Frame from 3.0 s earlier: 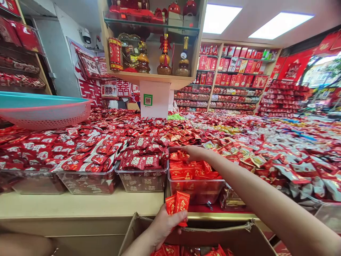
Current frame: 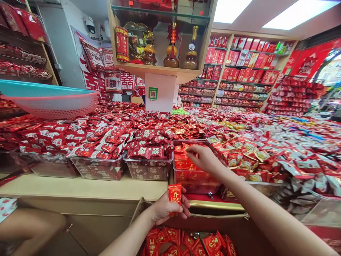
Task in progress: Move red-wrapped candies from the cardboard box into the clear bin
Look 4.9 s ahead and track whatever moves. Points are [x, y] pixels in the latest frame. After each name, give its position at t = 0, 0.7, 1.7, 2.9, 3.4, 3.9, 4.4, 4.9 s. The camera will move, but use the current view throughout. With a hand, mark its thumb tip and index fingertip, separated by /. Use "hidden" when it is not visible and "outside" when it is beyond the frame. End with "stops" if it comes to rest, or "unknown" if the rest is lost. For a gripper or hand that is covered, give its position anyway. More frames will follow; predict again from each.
red candy packet with gold lettering: [175, 197] [186, 197] hidden hidden hidden hidden hidden hidden
red candy packet with gold lettering: hidden hidden hidden hidden hidden hidden [198, 219] [199, 209]
left hand: [183, 211]/[187, 194] [189, 201]/[194, 196] [184, 193]/[195, 207] [184, 254]/[187, 238] outside outside/[184, 251] [201, 228]/[206, 213] [198, 212]/[194, 193]
right hand: [187, 155]/[184, 153] [191, 195]/[190, 185] [179, 145]/[179, 146] [193, 195]/[190, 197] outside outside [208, 210]/[206, 211] [206, 204]/[208, 210]

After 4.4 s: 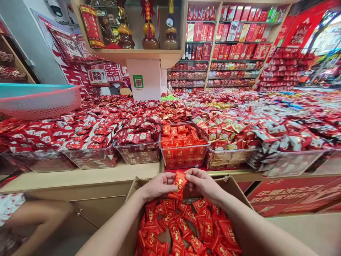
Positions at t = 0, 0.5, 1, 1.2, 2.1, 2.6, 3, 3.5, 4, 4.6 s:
red candy packet with gold lettering: [178, 185] [181, 178] [179, 184] [177, 187] hidden hidden hidden hidden hidden hidden
left hand: [180, 190]/[186, 180] [179, 180]/[177, 167] [176, 175]/[174, 166] [176, 174]/[173, 167] [172, 174]/[173, 174] stops
right hand: [186, 177]/[186, 179] [186, 173]/[189, 178] [181, 185]/[182, 178] [179, 190]/[184, 184] unknown

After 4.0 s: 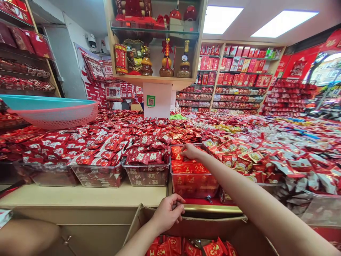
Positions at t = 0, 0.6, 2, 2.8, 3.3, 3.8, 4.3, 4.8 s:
right hand: [179, 154]/[180, 150] [182, 160]/[182, 157] [189, 189]/[188, 191] [195, 160]/[194, 162] [198, 158]/[196, 159] [197, 159]/[196, 159] [202, 162]/[199, 163] [203, 160]/[200, 163]

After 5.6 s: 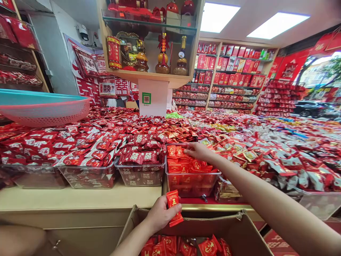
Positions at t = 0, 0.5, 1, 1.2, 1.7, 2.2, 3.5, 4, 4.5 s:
left hand: [181, 205]/[178, 207] [181, 205]/[179, 207] [181, 204]/[178, 207] [181, 205]/[178, 207] [181, 204]/[179, 208] [182, 205]/[180, 207] [179, 201]/[180, 202] [172, 194]/[180, 192] [185, 213]/[184, 200]
right hand: [186, 153]/[187, 153] [184, 156]/[189, 161] [191, 152]/[192, 156] [193, 152]/[190, 153] [195, 161]/[188, 162] [196, 162]/[192, 162] [188, 167]/[189, 168] [182, 213]/[186, 212] [186, 214]/[188, 217]

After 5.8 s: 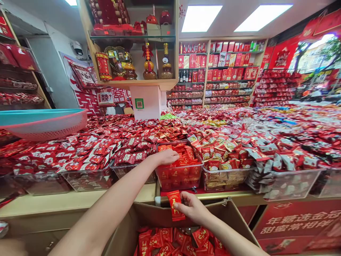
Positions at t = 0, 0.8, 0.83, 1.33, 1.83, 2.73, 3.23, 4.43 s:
left hand: [179, 159]/[180, 162] [180, 166]/[181, 166] [180, 166]/[181, 166] [180, 166]/[180, 165] [178, 167]/[178, 167] [178, 167]/[177, 169] [179, 167]/[179, 166] [178, 161]/[181, 159]
right hand: [175, 205]/[175, 204] [174, 207]/[175, 207] [174, 207]/[175, 207] [176, 212]/[179, 210] [181, 159]/[177, 159] [164, 160]/[161, 153] [179, 138]/[176, 142] [187, 220]/[184, 221]

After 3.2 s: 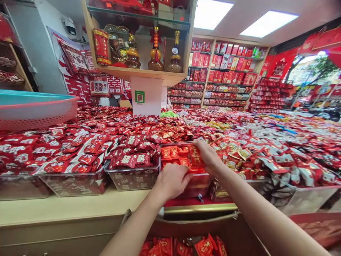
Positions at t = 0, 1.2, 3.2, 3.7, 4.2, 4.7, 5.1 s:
red candy packet with gold lettering: hidden hidden hidden hidden hidden [188, 233] [187, 225]
left hand: [192, 175]/[189, 173] [187, 167]/[190, 164] outside outside outside [188, 236]/[190, 235] [188, 228]/[194, 226]
right hand: [193, 141]/[188, 145] [200, 241]/[196, 242] outside outside outside [190, 233]/[193, 225] [192, 231]/[200, 222]

